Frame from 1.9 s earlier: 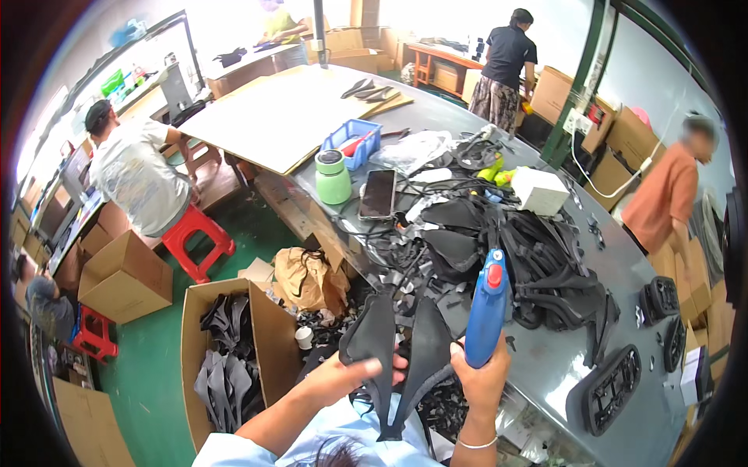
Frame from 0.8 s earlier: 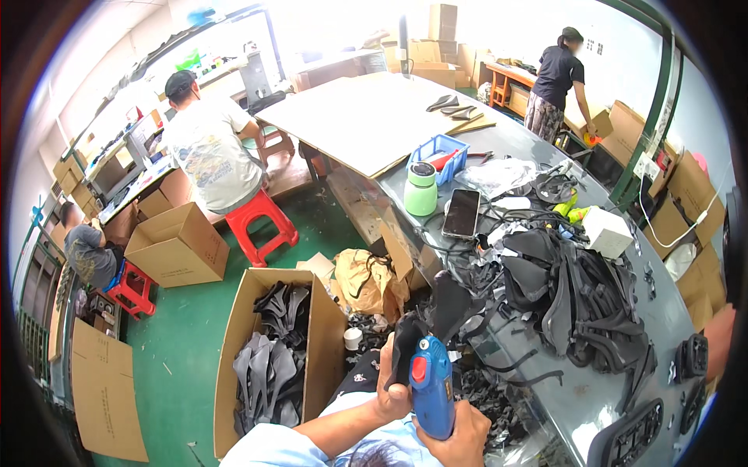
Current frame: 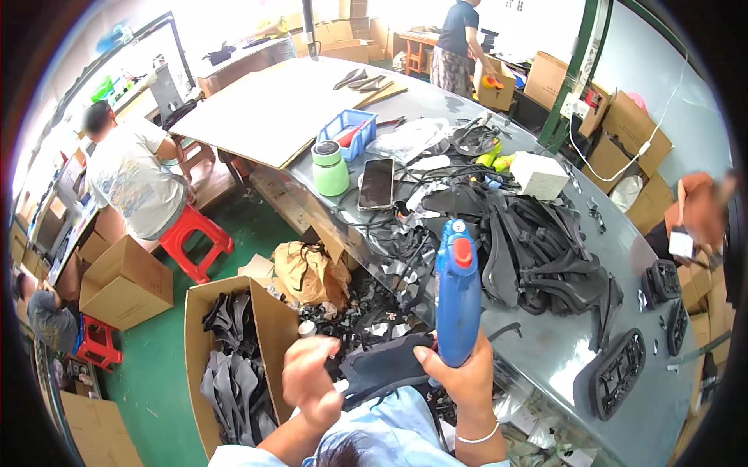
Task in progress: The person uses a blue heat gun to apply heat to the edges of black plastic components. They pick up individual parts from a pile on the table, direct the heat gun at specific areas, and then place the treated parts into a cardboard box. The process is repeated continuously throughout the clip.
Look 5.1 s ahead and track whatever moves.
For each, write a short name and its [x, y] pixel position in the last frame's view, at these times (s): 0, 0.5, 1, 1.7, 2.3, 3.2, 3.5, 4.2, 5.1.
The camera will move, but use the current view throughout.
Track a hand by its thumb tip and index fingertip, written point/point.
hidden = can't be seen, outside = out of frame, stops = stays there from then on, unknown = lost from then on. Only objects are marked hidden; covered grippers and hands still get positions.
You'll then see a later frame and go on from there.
blue handheld heat tool with red button: [457, 293] [435, 299] [375, 368] [381, 365] [383, 366] [380, 369] [374, 373] [379, 373] [387, 369]
black V-shaped saddle piece: [386, 365] [327, 352] [265, 348] [245, 345] [238, 341] [249, 293] [293, 292] [320, 333] [275, 366]
left hand: [339, 393]/[323, 349] [358, 346]/[389, 321] [270, 341]/[287, 296] [289, 327]/[305, 293] [289, 322]/[293, 292] [326, 333]/[332, 311] [336, 338]/[342, 312] [369, 357]/[367, 339] [304, 330]/[295, 300]
right hand: [419, 351]/[440, 330] [393, 362]/[419, 332] [370, 408]/[403, 395] [384, 403]/[410, 393] [392, 402]/[416, 389] [395, 402]/[416, 391] [386, 413]/[409, 396] [376, 425]/[403, 399] [388, 412]/[414, 396]

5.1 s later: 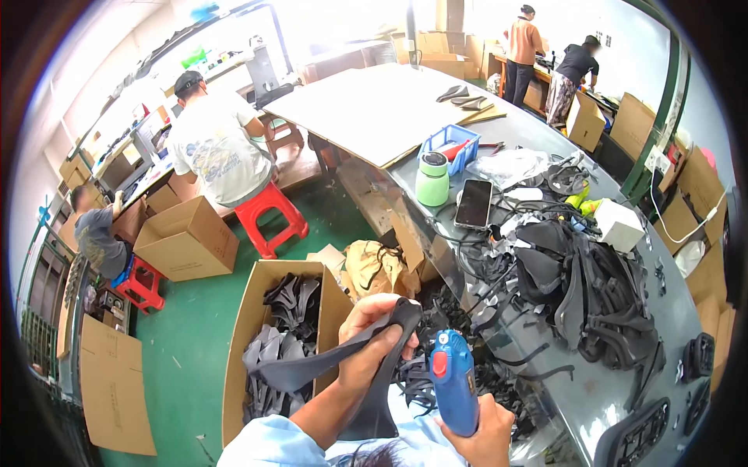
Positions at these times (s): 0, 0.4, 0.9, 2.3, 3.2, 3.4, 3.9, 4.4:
blue handheld heat tool with red button: [453, 382] [450, 386] [459, 390] [442, 385] [442, 384] [442, 381] [442, 386] [439, 390]
black V-shaped saddle piece: [356, 356] [359, 362] [322, 337] [362, 314] [377, 353] [376, 354] [379, 344] [396, 347]
left hand: [396, 328]/[395, 298] [407, 340]/[411, 312] [399, 345]/[416, 327] [383, 310]/[391, 268] [403, 333]/[397, 306] [406, 337]/[402, 307] [409, 347]/[428, 318] [419, 354]/[438, 330]
right hand: [441, 423]/[471, 413] [446, 424]/[471, 415] [457, 426]/[483, 416] [440, 423]/[467, 410] [428, 423]/[461, 413] [433, 418]/[462, 411] [444, 418]/[466, 408] [442, 421]/[463, 413]

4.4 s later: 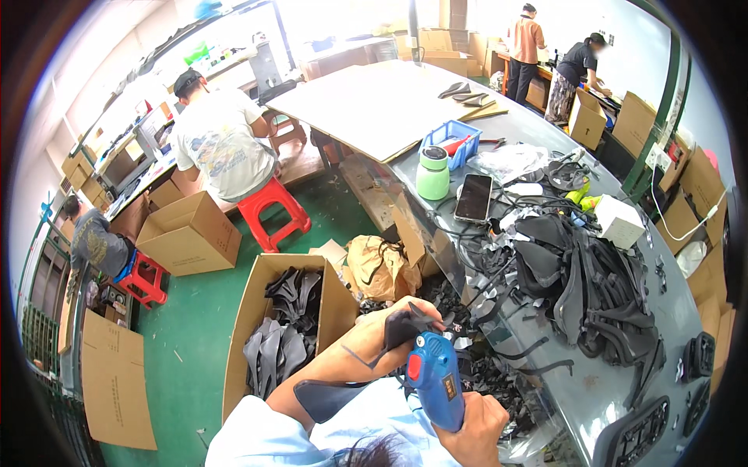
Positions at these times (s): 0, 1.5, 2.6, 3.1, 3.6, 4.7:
blue handheld heat tool with red button: [436, 381] [469, 357] [457, 373] [446, 375] [461, 369] [502, 385]
black V-shaped saddle piece: [392, 336] [370, 301] [357, 297] [343, 278] [336, 303] hidden
left hand: [414, 343]/[434, 319] [387, 327]/[403, 299] [363, 309]/[382, 290] [386, 318]/[397, 301] [329, 306]/[333, 305] [557, 289]/[550, 288]
right hand: [439, 412]/[460, 405] [443, 397]/[475, 387] [457, 406]/[477, 400] [452, 408]/[471, 401] [451, 405]/[475, 396] [472, 407]/[500, 412]

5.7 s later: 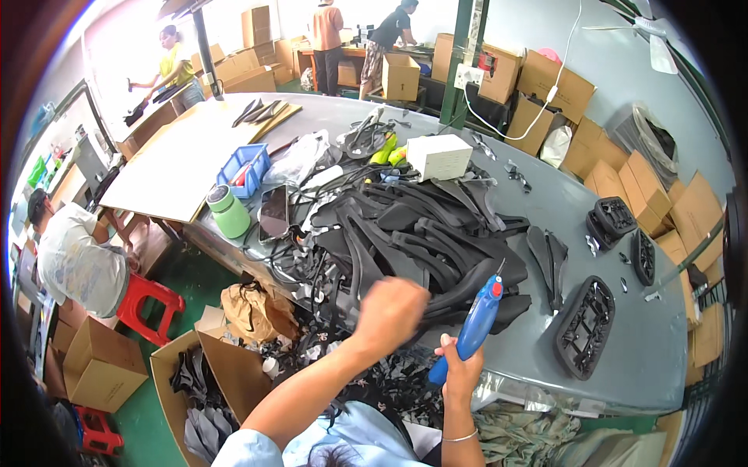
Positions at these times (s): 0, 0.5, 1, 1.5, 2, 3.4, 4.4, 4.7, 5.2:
blue handheld heat tool with red button: [475, 325] [516, 344] [438, 300] [409, 306] [405, 292] [395, 291] [296, 400] [292, 401] [329, 331]
black V-shaped saddle piece: [453, 299] [468, 253] [351, 349] [315, 356] [335, 355] [302, 373] [226, 344] [243, 341] [276, 376]
left hand: [419, 313]/[417, 301] [443, 298]/[435, 274] [354, 380]/[359, 368] [312, 381]/[320, 363] [334, 391]/[338, 370] [271, 377]/[293, 365] [218, 429]/[239, 347] [237, 428]/[255, 357] [243, 403]/[267, 366]
right hand: [444, 340]/[457, 334] [476, 350]/[487, 350] [396, 341]/[422, 329] [375, 348]/[395, 338] [372, 338]/[392, 322] [368, 351]/[376, 337] [300, 449]/[327, 420] [296, 451]/[324, 421] [301, 405]/[335, 371]

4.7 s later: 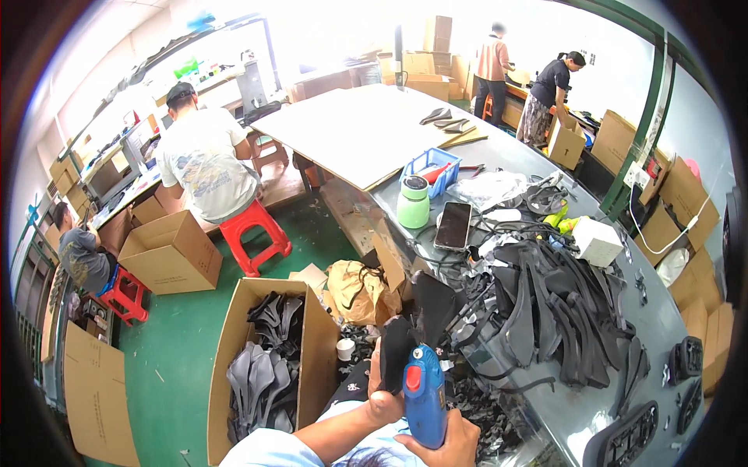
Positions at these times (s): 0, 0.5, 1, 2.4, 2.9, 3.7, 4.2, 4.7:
blue handheld heat tool with red button: [424, 396] [503, 352] [539, 334] [441, 395] [437, 393] [435, 393] [432, 394] [430, 398]
black V-shaped saddle piece: [413, 327] [434, 370] [431, 380] [329, 339] [321, 337] [325, 337] [346, 297] [377, 325]
left hand: [363, 400]/[405, 343] [397, 382]/[421, 357] [447, 434]/[454, 429] [365, 336]/[391, 316] [393, 336]/[401, 320] [401, 340]/[407, 323] [397, 352]/[408, 331] [422, 369]/[430, 352]
right hand: [397, 440]/[441, 424] [445, 403]/[486, 386] [482, 376]/[499, 364] [436, 429]/[459, 422] [442, 426]/[462, 420] [428, 431]/[456, 420] [436, 426]/[461, 418] [420, 440]/[450, 424]

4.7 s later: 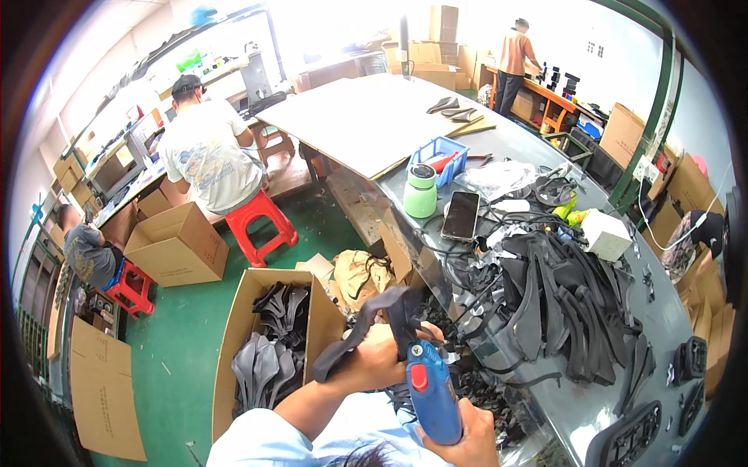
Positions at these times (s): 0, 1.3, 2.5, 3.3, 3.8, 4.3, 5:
black V-shaped saddle piece: [380, 318] [340, 359] [303, 312] [337, 320] [367, 331] [371, 350] [376, 343]
left hand: [426, 363]/[434, 345] [383, 326]/[384, 296] [387, 354]/[403, 340] [408, 364]/[428, 340] [387, 310]/[381, 282] [401, 334]/[391, 308] [412, 342]/[422, 315]
right hand: [423, 435]/[453, 420] [434, 428]/[461, 414] [445, 434]/[466, 424] [423, 431]/[449, 422] [431, 426]/[456, 416] [421, 428]/[451, 419] [438, 416]/[458, 411]

